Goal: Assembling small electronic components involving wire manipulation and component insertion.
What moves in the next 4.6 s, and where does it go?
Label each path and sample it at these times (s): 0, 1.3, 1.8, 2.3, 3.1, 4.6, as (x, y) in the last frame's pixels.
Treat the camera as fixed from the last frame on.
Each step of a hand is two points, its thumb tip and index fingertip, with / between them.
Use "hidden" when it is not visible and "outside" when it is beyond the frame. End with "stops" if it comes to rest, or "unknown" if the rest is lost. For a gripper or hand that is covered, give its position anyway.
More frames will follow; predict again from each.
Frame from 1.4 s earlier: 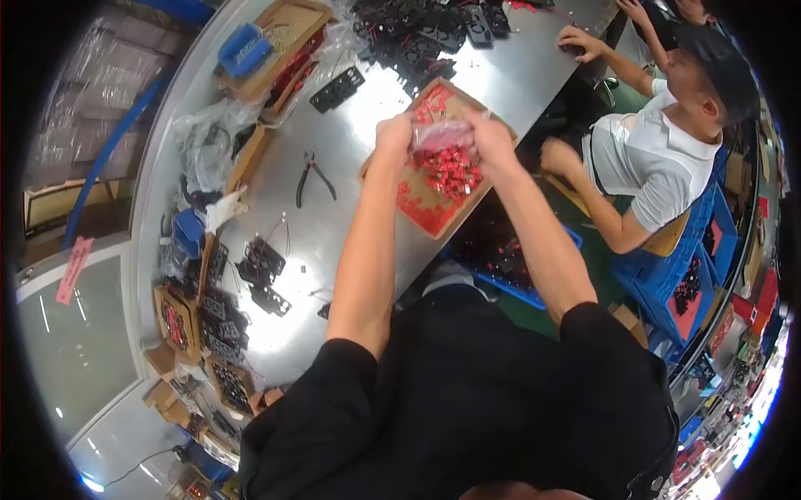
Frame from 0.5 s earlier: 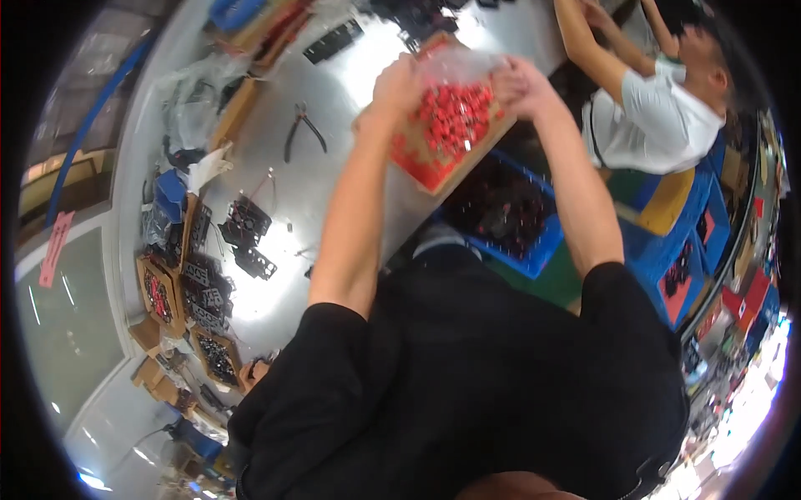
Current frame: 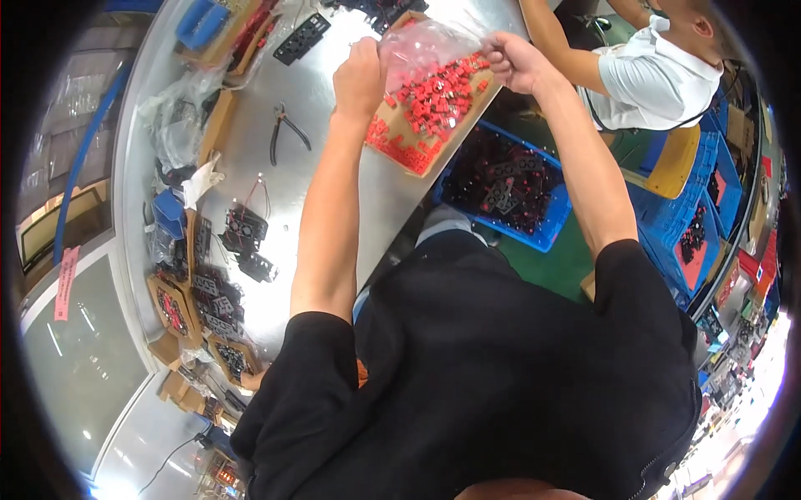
clear plastic bag: (428, 52) (367, 141) (354, 164) (315, 206) (235, 176) (235, 176)
left hand: (396, 47)/(375, 50) (367, 133)/(375, 118) (315, 186)/(340, 170) (276, 216)/(292, 205) (345, 282)/(322, 287) (343, 279)/(328, 278)
right hand: (483, 37)/(493, 46) (352, 182)/(331, 154) (324, 187)/(320, 171) (327, 214)/(316, 177) (385, 201)/(369, 170) (458, 213)/(351, 252)

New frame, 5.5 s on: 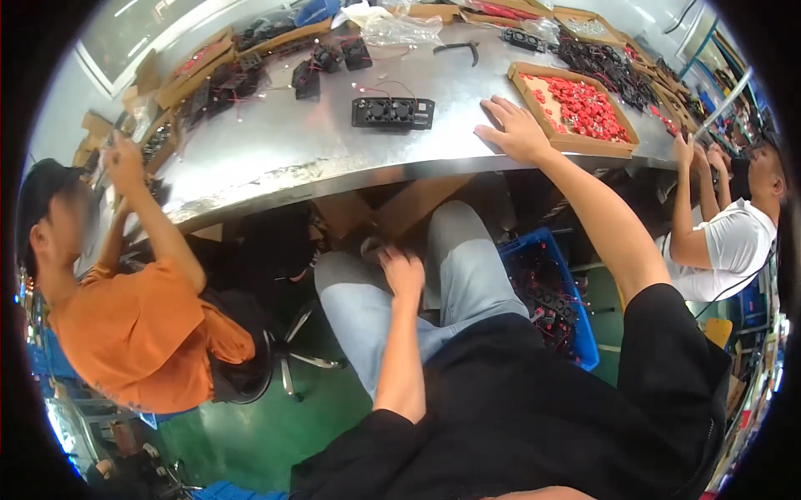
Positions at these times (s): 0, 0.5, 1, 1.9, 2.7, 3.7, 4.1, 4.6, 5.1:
black dual-fan panel with wires: (392, 112) (392, 112) (392, 112) (392, 112) (392, 112) (358, 85) (390, 94) (381, 100) (413, 121)
left hand: (409, 251)/(389, 238) (450, 317)/(449, 317) (653, 360)/(643, 358) (416, 232)/(409, 242) (341, 81)/(328, 78) (315, 61)/(370, 62) (386, 77)/(399, 81) (383, 101)/(408, 98) (431, 143)/(434, 132)
right hand: (481, 129)/(489, 100) (501, 133)/(487, 95) (520, 161)/(514, 124) (520, 127)/(523, 122) (591, 122)/(602, 123) (466, 89)/(450, 95) (413, 138)/(414, 120) (457, 113)/(447, 110) (436, 112)/(435, 103)

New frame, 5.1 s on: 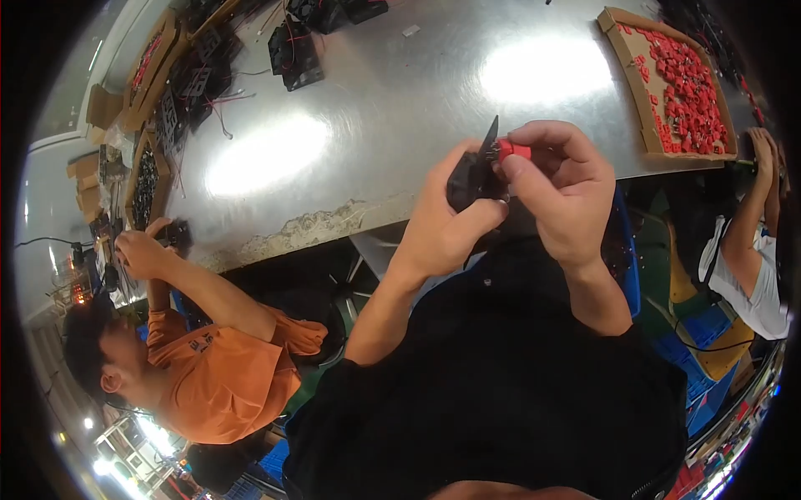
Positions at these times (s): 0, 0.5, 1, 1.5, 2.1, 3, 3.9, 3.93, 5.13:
black dual-fan panel with wires: (476, 175) (484, 171) (474, 171) (482, 178) (482, 189) (447, 159) (442, 170) (438, 168) (442, 186)
red connector with metal pins: (511, 151) (524, 150) (501, 148) (507, 154) (507, 170) (513, 156) (494, 191) (500, 178) (465, 166)
left hand: (504, 206)/(505, 170) (510, 202)/(519, 164) (494, 198)/(494, 171) (500, 200)/(497, 171) (488, 214)/(487, 179) (493, 166)/(469, 131) (489, 181)/(472, 158) (484, 179)/(470, 158) (465, 207)/(466, 184)
right hand: (512, 163)/(508, 137) (527, 161)/(534, 139) (517, 161)/(514, 142) (521, 140)/(506, 158) (515, 152)/(512, 201) (527, 168)/(518, 144) (502, 188)/(495, 187) (506, 184)/(496, 179) (483, 178)/(486, 163)

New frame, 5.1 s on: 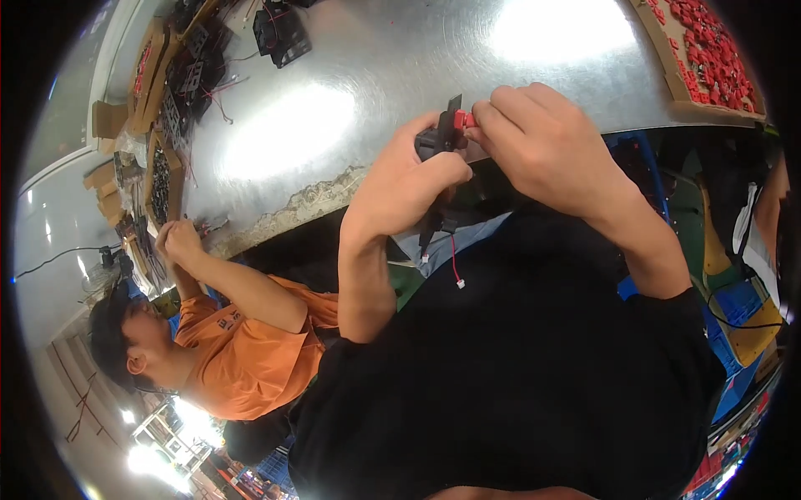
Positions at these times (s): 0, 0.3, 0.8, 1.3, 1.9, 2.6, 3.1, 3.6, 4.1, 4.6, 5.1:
black dual-fan panel with wires: (441, 144) (447, 145) (474, 129) (481, 141) (471, 135) (485, 135) (485, 133) (485, 132) (486, 134) (494, 136) (493, 134)
red connector with metal pins: (463, 120) (463, 114) (467, 114) (474, 115) (483, 116) (495, 116) (493, 115) (491, 114) hidden hidden hidden
small red plastic clip: hidden hidden hidden hidden hidden hidden (534, 84) (539, 81) (496, 110) stops
left hand: (468, 165)/(470, 140) (469, 169)/(460, 138) (468, 162)/(442, 133) (468, 154)/(463, 119) (503, 155)/(453, 123) (515, 154)/(461, 129) (515, 152)/(458, 126) (514, 150)/(455, 115) (512, 152)/(456, 113) (514, 153)/(463, 113) (518, 151)/(463, 113)
right hand: (486, 132)/(486, 115) (481, 129)/(482, 112) (509, 139)/(499, 104) (504, 159)/(483, 108) (669, 19)/(666, 8) (689, 11)/outside (544, 85)/(531, 73) (561, 74)/(541, 60) (517, 109)/(499, 97) (514, 112)/(495, 101) (509, 117)/(496, 102)

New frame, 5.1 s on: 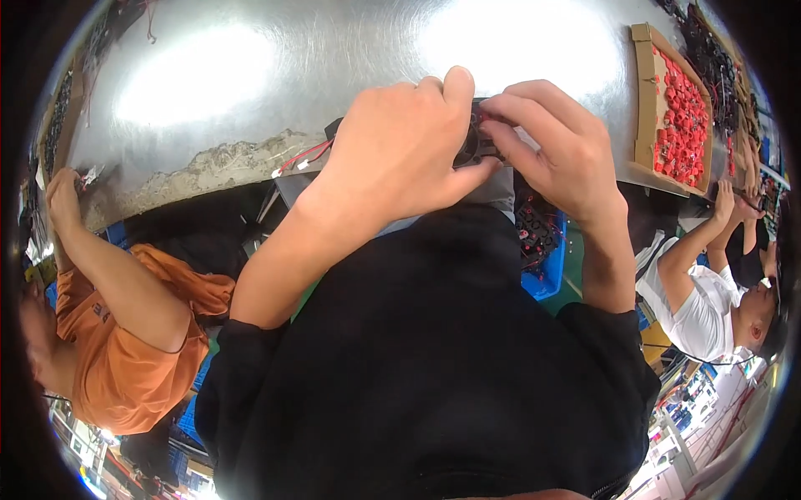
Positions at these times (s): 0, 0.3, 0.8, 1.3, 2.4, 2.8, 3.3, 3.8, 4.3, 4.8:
black dual-fan panel with wires: (469, 135) (469, 133) (476, 135) (472, 138) (456, 139) (457, 132) (461, 117) (471, 118) (475, 117) (489, 126)
red connector with metal pins: hidden hidden (485, 120) hidden (470, 126) (471, 116) (473, 105) (478, 105) (482, 105) (493, 109)
small red plastic clip: (483, 116) (483, 114) (512, 109) (487, 123) hidden hidden hidden hidden hidden hidden
black-handled pliers: outside outside outside outside outside outside outside (639, 6) (606, 131) (533, 112)
left hand: (487, 159)/(447, 102) (486, 159)/(447, 103) (482, 160)/(445, 104) (483, 159)/(446, 105) (477, 167)/(441, 114) (482, 155)/(441, 105) (480, 142)/(438, 95) (490, 142)/(432, 103) (492, 141)/(440, 103) (496, 142)/(448, 108)
right hand: (499, 125)/(496, 106) (499, 125)/(495, 104) (514, 122)/(510, 99) (500, 126)/(494, 104) (604, 64)/(598, 46) outside outside unknown

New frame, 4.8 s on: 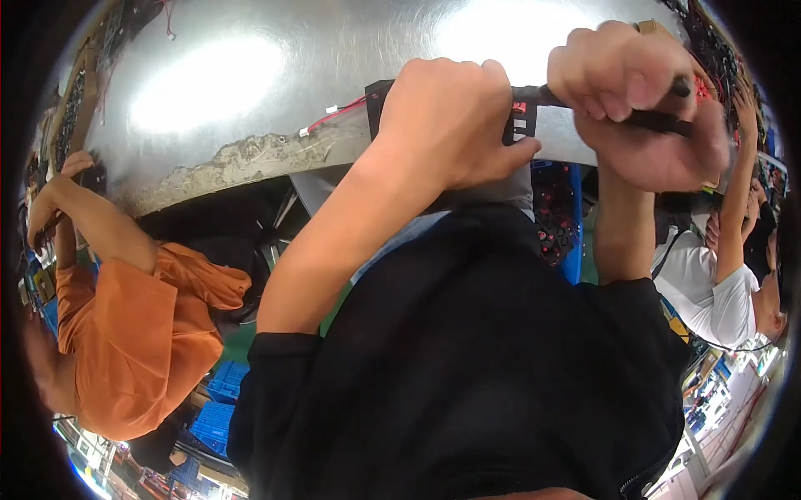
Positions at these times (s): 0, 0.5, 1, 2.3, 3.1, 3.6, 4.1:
black dual-fan panel with wires: (516, 122) (517, 121) (518, 122) (499, 117) (495, 114) (503, 111) (516, 112)
red connector with metal pins: (519, 106) (520, 109) (522, 108) hidden (503, 99) (508, 97) (519, 99)
black-handled pliers: (578, 100) (570, 104) (577, 112) (581, 133) (617, 147) (631, 185) (597, 136)
left hand: (523, 139)/(476, 106) (527, 141)/(477, 100) (529, 140)/(477, 100) (515, 142)/(469, 95) (509, 142)/(460, 96) (512, 137)/(464, 95) (521, 138)/(469, 98)
right hand: (738, 145)/(657, 115) (723, 212)/(648, 147) (752, 188)/(705, 130) (530, 114)/(525, 85) (718, 156)/(633, 100) (736, 99)/(643, 33) (746, 149)/(695, 56)

